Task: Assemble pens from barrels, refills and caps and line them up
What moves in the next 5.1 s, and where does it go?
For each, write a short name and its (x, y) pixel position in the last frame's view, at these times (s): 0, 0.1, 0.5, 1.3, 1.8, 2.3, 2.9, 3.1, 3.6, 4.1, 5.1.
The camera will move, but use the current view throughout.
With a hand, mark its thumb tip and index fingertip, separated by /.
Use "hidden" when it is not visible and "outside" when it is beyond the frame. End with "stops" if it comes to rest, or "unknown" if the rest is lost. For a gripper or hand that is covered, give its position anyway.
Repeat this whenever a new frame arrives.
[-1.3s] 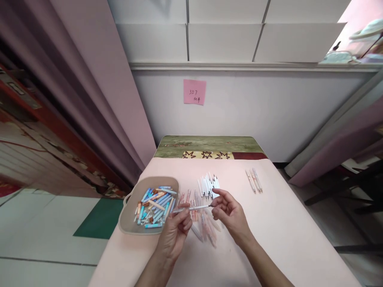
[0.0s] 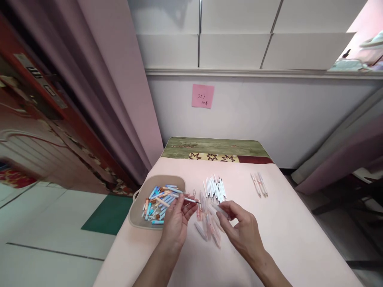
pale lavender pen barrel: (177, 196) (176, 195) (177, 196) (192, 196) (199, 195) (198, 196) (210, 194) (223, 197) (244, 197) (261, 179) (257, 187)
left hand: (185, 194)/(186, 196) (185, 194)/(186, 196) (188, 195)/(188, 197) (204, 198)/(205, 201) (205, 196)/(206, 199) (204, 197)/(205, 199) (211, 200)/(211, 202) (217, 201)/(216, 206) (231, 208)/(224, 206) (219, 231)/(215, 233) (195, 238)/(200, 236)
right hand: (222, 213)/(221, 214) (218, 214)/(215, 213) (215, 214)/(212, 213) (220, 213)/(218, 211) (222, 209)/(221, 216) (217, 213)/(219, 211) (220, 212)/(220, 221) (223, 215)/(222, 222) (241, 207)/(241, 211) (258, 188)/(262, 193) (225, 218)/(225, 225)

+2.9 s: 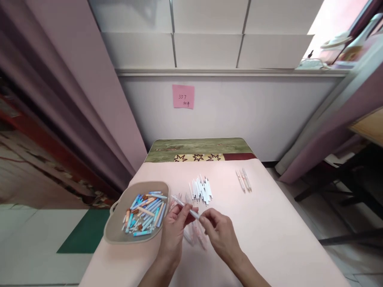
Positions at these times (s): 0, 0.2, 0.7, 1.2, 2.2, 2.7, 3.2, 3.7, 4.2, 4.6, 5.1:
pale lavender pen barrel: (180, 203) (190, 206) (218, 200) (241, 177) (239, 185) stops
pale translucent pen barrel: hidden hidden hidden (187, 233) (187, 233) (187, 242) (185, 218) (180, 206) (178, 209) (179, 208) (177, 212)
white pen refill: hidden hidden hidden hidden hidden (207, 185) (203, 179) (202, 219) (212, 217) (209, 216) (208, 218)
left hand: (191, 205)/(192, 207) (197, 206)/(198, 210) (212, 211)/(207, 209) (202, 235)/(200, 238) (179, 247)/(184, 243) (177, 241)/(186, 240) (185, 220)/(185, 217) (182, 207)/(180, 206) (181, 209)/(180, 209) (180, 210)/(179, 209) (178, 212)/(177, 210)
right hand: (200, 217)/(202, 226) (204, 219)/(204, 227) (225, 207)/(225, 211) (242, 185)/(246, 189) (210, 221)/(211, 227) (210, 187)/(209, 189) (206, 184)/(206, 188) (211, 226)/(212, 230) (213, 219)/(214, 225) (200, 216)/(198, 216) (198, 218)/(197, 217)

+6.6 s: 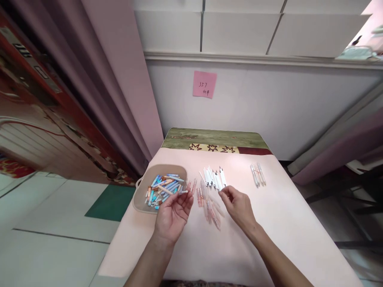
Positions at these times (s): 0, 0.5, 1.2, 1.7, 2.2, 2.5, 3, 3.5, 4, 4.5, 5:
pale translucent pen barrel: (174, 195) (161, 191) (169, 187) (170, 181) (179, 178) (181, 179) (185, 181) (183, 182) (182, 186) (184, 183) (188, 181)
white pen refill: (183, 192) (170, 191) (177, 188) (183, 184) (192, 185) (193, 185) hidden hidden hidden hidden hidden
translucent pen cap: hidden hidden (203, 191) (209, 193) (207, 192) (207, 191) (207, 194) (199, 190) (195, 193) (201, 194) (204, 193)
left hand: (178, 193)/(182, 188) (164, 192)/(167, 186) (169, 189)/(172, 185) (177, 179)/(177, 181) (186, 178)/(185, 177) (189, 179)/(187, 178) (193, 182)/(193, 183) (191, 183)/(192, 184) (189, 185)/(190, 186) (190, 184)/(192, 184) (193, 181)/(195, 182)
right hand: (221, 193)/(223, 198) (216, 202)/(216, 202) (206, 189)/(206, 193) (211, 188)/(211, 187) (203, 190)/(201, 189) (203, 191)/(200, 188) (206, 194)/(206, 195) (204, 192)/(202, 194) (200, 194)/(200, 202) (199, 194)/(201, 198) (200, 192)/(203, 196)

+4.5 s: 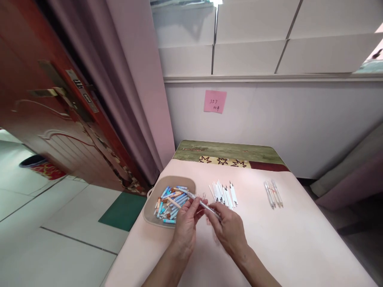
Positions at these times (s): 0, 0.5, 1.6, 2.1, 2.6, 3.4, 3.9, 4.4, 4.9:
pale translucent pen barrel: (194, 197) (198, 196) (218, 205) (278, 185) (279, 189) (282, 194) stops
translucent pen cap: (211, 210) (214, 210) (224, 202) hidden hidden hidden hidden hidden hidden
peach pen barrel: hidden hidden hidden hidden hidden (163, 213) (181, 222) (203, 223) (203, 224)
left hand: (200, 199)/(202, 198) (203, 196)/(205, 196) (221, 208)/(222, 203) (227, 236)/(241, 228) (206, 244)/(215, 240) (167, 215)/(169, 212) (181, 223)/(185, 219) (204, 222)/(206, 220) (203, 224)/(205, 224)
right hand: (208, 210)/(210, 214) (210, 208)/(212, 212) (229, 203)/(224, 208) (269, 193)/(270, 195) (279, 187)/(282, 192) (236, 219)/(235, 221) (237, 225)/(237, 227) (246, 213)/(245, 216) (244, 200)/(243, 205)

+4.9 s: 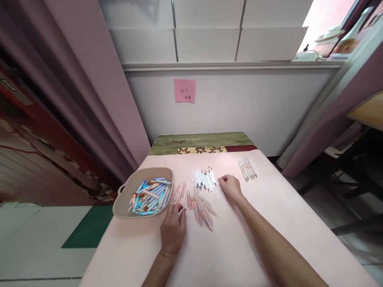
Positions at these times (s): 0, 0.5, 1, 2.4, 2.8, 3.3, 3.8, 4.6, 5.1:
peach pen barrel: (182, 211) (169, 208) (191, 211) (180, 221) (182, 215) (181, 215) (175, 209) (176, 213) (178, 209)
white pen refill: (214, 177) (216, 178) (219, 206) (186, 220) (191, 216) (191, 213) (190, 208) (193, 217) hidden
translucent pen cap: hidden hidden hidden (206, 207) (204, 202) (214, 196) (219, 212) (215, 219) (206, 216)
left hand: (182, 212)/(183, 212) (181, 208)/(183, 207) (191, 213)/(190, 212) (180, 224)/(181, 218) (183, 217)/(184, 213) (184, 214)/(186, 212) (182, 208)/(184, 205) (187, 212)/(189, 209) (191, 210)/(191, 209)
right hand: (220, 181)/(220, 186) (217, 181)/(219, 185) (222, 218)/(220, 215) (221, 208)/(220, 208) (209, 203)/(208, 205) (216, 199)/(214, 198) (221, 217)/(217, 211) (216, 223)/(213, 217) (208, 218)/(209, 219)

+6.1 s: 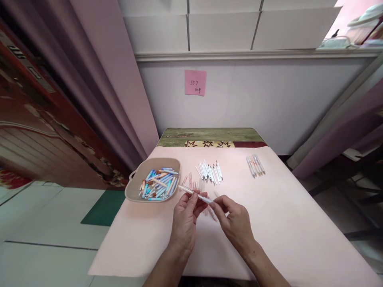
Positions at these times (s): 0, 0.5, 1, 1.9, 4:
peach pen barrel: (188, 191) (197, 173) (205, 159) (246, 159) (249, 163)
translucent pen cap: (207, 200) (213, 189) (215, 177) hidden hidden
left hand: (198, 193)/(198, 192) (205, 178)/(204, 179) (210, 164)/(209, 168) (203, 196)/(202, 200) unknown
right hand: (214, 203)/(214, 211) (215, 192)/(217, 189) (216, 182)/(219, 181) (248, 166)/(251, 172) (220, 169)/(222, 173)

